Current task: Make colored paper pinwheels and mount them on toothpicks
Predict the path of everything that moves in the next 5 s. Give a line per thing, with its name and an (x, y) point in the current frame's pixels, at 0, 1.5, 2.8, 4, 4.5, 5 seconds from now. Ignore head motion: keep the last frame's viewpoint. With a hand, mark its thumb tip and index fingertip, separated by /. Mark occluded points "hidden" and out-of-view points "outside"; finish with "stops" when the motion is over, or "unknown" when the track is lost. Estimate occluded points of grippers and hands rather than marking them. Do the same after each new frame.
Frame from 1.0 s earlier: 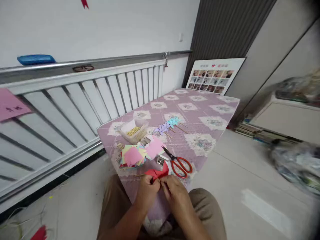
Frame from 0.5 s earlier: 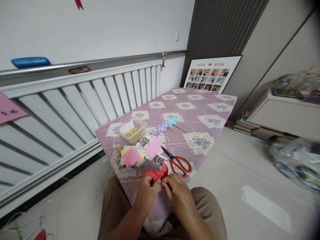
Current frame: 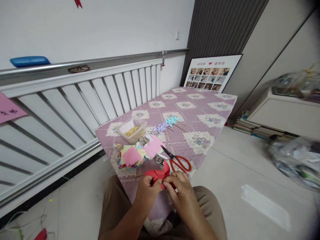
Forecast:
red paper pinwheel: (159, 175) (159, 178) (161, 187) (136, 194) (120, 188) (127, 189)
left hand: (160, 181)/(163, 183) (157, 182)/(162, 178) (155, 192)/(159, 193) (135, 194)/(137, 192) (119, 187)/(119, 187) unknown
right hand: (165, 181)/(164, 185) (162, 182)/(166, 174) (160, 189)/(159, 188) (140, 184)/(138, 188) (144, 175)/(143, 177) (147, 182)/(147, 188)

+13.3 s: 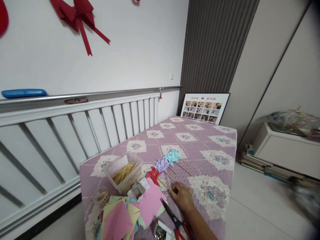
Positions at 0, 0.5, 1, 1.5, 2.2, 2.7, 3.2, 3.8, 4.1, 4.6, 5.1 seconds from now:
pink paper square: (118, 221) (118, 221) (118, 221) (118, 221) (118, 218) (111, 208) outside outside outside outside outside
right hand: (171, 189)/(173, 191) (173, 187)/(173, 190) (174, 181)/(174, 186) outside outside outside outside outside outside outside outside

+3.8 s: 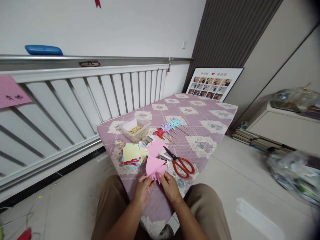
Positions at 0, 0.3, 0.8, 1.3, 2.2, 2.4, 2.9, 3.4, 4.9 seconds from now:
pink paper square: (155, 167) (156, 171) (154, 174) (153, 173) (154, 172) stops
left hand: (152, 176)/(151, 174) (154, 180)/(153, 175) (150, 178)/(150, 178) (149, 177)/(148, 178) (149, 178)/(149, 182) (149, 178)/(149, 184) (147, 174)/(148, 177) (150, 180)/(148, 183) (154, 171)/(154, 169)
right hand: (159, 173)/(157, 177) (159, 174)/(157, 177) (158, 177)/(156, 179) (156, 183)/(154, 182) (158, 183)/(155, 184) (157, 182)/(156, 184) (157, 182)/(153, 182) (157, 181)/(155, 183) (155, 181)/(155, 185)

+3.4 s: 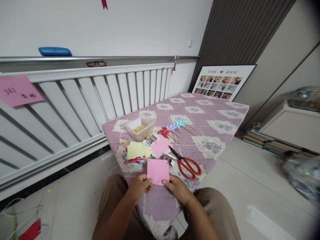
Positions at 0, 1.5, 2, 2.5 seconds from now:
pink paper square: (158, 171) (158, 170) (151, 173) (154, 173)
left hand: (154, 178)/(152, 182) (158, 170)/(159, 168) (152, 173)/(150, 172) (154, 174)/(154, 179)
right hand: (162, 180)/(159, 182) (160, 180)/(159, 184) (177, 173)/(175, 176) (187, 168)/(185, 160)

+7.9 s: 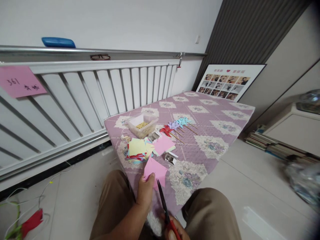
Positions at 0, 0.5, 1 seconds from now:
pink paper square: (155, 173) (160, 191) (167, 194)
red-handled scissors: hidden (194, 201) (187, 199)
left hand: (155, 172)/(156, 175) (155, 188)/(154, 191) unknown

